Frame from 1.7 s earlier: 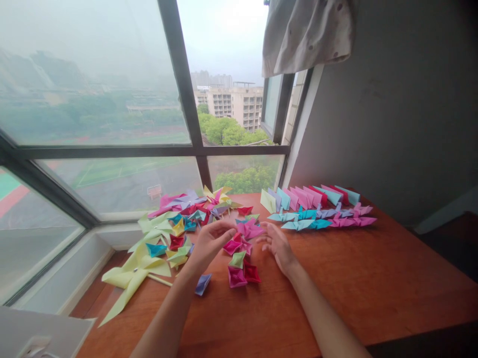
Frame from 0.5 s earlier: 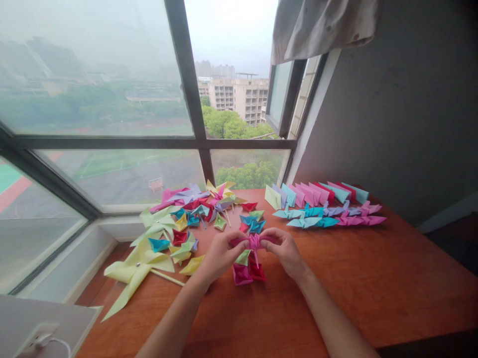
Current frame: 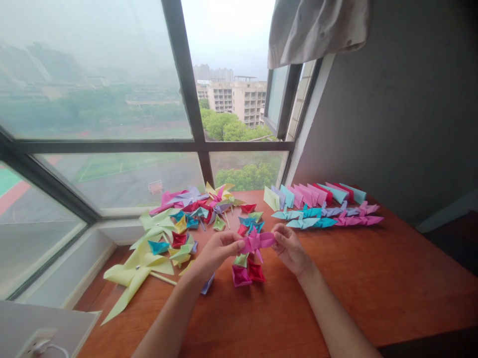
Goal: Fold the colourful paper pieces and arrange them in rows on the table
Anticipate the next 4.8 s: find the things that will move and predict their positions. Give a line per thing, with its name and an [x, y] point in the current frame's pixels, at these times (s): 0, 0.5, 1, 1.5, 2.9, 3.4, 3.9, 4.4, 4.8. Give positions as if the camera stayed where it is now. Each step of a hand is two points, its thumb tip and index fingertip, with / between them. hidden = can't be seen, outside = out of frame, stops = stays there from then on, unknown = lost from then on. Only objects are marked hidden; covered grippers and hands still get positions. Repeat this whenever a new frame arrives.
pink paper crane: [255, 242] [249, 235] [252, 234] [253, 234] [296, 235] stops
left hand: [248, 244]/[244, 251] [239, 232]/[238, 242] [248, 237]/[247, 246] [251, 242]/[249, 253] [250, 240]/[250, 253] [250, 241]/[250, 254] [250, 241]/[249, 253] [251, 241]/[249, 254] [247, 240]/[247, 252]
right hand: [274, 234]/[275, 232] [278, 226]/[278, 227] [256, 242]/[255, 242] [261, 239]/[259, 241] [302, 239]/[303, 243] [300, 241]/[303, 245] [300, 241]/[303, 246] [301, 241]/[303, 245] [303, 240]/[303, 240]

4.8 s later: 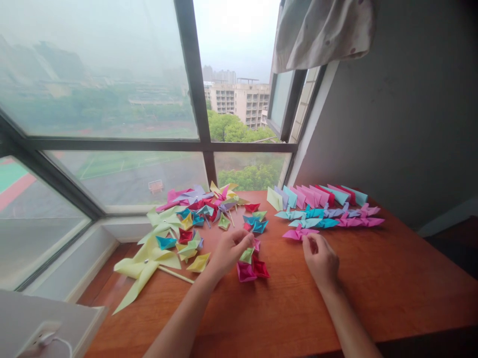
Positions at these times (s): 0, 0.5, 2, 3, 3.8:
red paper crane: [202, 205] [202, 205] [277, 273] [276, 294] [267, 276]
left hand: [253, 236]/[252, 248] [201, 205]/[200, 202] [266, 279]/[266, 286] [266, 295]/[261, 305] [255, 285]/[251, 299]
right hand: [306, 238]/[306, 238] [284, 252]/[282, 255] [283, 276]/[279, 277] [290, 287]/[284, 290] [296, 265]/[293, 274]

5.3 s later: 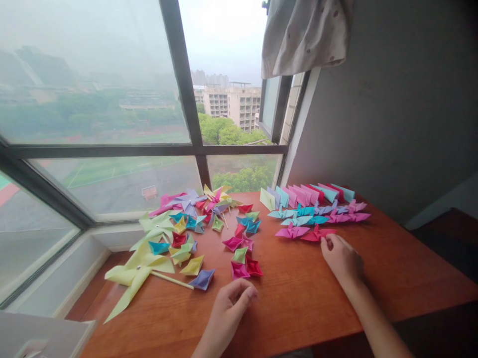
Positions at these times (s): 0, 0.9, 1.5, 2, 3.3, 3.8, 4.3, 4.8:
lavender paper crane: [220, 209] [220, 209] [220, 209] [220, 209] [225, 204] [262, 248] [275, 269] [269, 287]
left hand: [255, 288]/[256, 301] [255, 289]/[257, 302] [255, 289]/[257, 302] [216, 266]/[219, 269] [219, 211]/[222, 213] [254, 262]/[261, 262] [257, 272]/[261, 259] [260, 295]/[264, 298]
right hand: [325, 241]/[326, 244] [318, 235]/[319, 238] [319, 238]/[320, 243] [284, 259]/[286, 268] [283, 260]/[283, 268] [283, 265]/[282, 250] [281, 269]/[278, 270] [274, 285]/[272, 279]

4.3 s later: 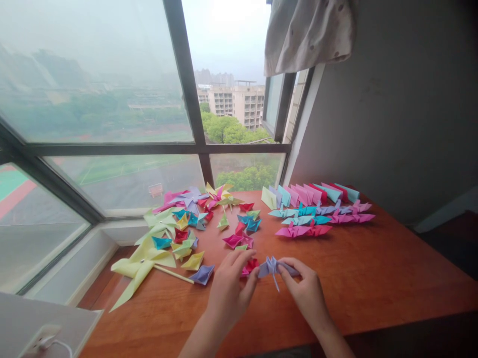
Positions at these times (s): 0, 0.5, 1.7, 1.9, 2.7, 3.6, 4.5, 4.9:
lavender paper crane: [272, 266] [266, 284] [267, 273] [272, 275] [342, 237] [338, 229] stops
left hand: [255, 269]/[259, 256] [258, 292]/[262, 294] [261, 281]/[259, 293] [271, 290]/[269, 301] [273, 296]/[272, 309] [271, 296]/[272, 310] [231, 230]/[233, 233] [227, 204]/[228, 200]
right hand: [279, 267]/[276, 268] [272, 282]/[270, 277] [281, 285]/[279, 279] [279, 284]/[277, 290] [348, 241]/[349, 242] [339, 232]/[340, 231] [270, 254]/[271, 260] [269, 257]/[269, 263]

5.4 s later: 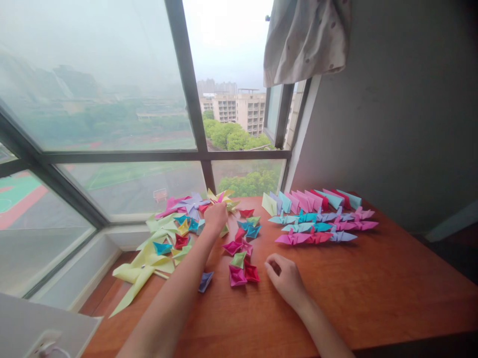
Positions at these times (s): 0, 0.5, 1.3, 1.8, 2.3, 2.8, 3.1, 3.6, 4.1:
light green paper crane: [229, 207] [234, 216] [244, 291] [251, 314] [257, 303] [257, 304] [259, 307] [258, 301] [254, 291]
left hand: [226, 209]/[227, 211] [225, 219]/[227, 218] [231, 288]/[233, 285] [241, 298]/[242, 293] [252, 303]/[253, 294] [255, 304]/[254, 313] [253, 308]/[251, 319] [249, 303]/[247, 315] [250, 298]/[248, 310]
right hand: [268, 264]/[268, 271] [268, 263]/[268, 269] [262, 266]/[253, 265] [277, 291]/[265, 292] [266, 296]/[267, 290] [268, 300]/[270, 289] [279, 292]/[278, 287] [289, 277]/[289, 272] [261, 317]/[262, 308]

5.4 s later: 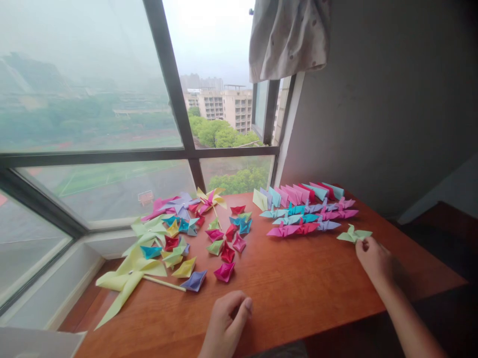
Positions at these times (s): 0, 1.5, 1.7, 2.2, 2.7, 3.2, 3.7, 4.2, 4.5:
light green paper crane: [353, 236] [346, 222] stops
pink paper crane: [210, 200] [210, 200] [210, 200] [210, 200] [210, 200] [210, 200] [210, 200] [211, 199] [231, 208]
left hand: [252, 300]/[250, 322] [252, 299]/[250, 320] [251, 298]/[249, 319] [252, 299]/[249, 321] [253, 300]/[250, 320] [238, 282]/[240, 289] [207, 205]/[206, 200] [213, 201]/[211, 199] [223, 218]/[228, 214]
right hand: [358, 242]/[361, 246] [347, 230]/[347, 227] [346, 229]/[348, 228] [347, 229]/[348, 228] [347, 229]/[349, 229] [305, 241]/[304, 240] [265, 262]/[260, 263] stops

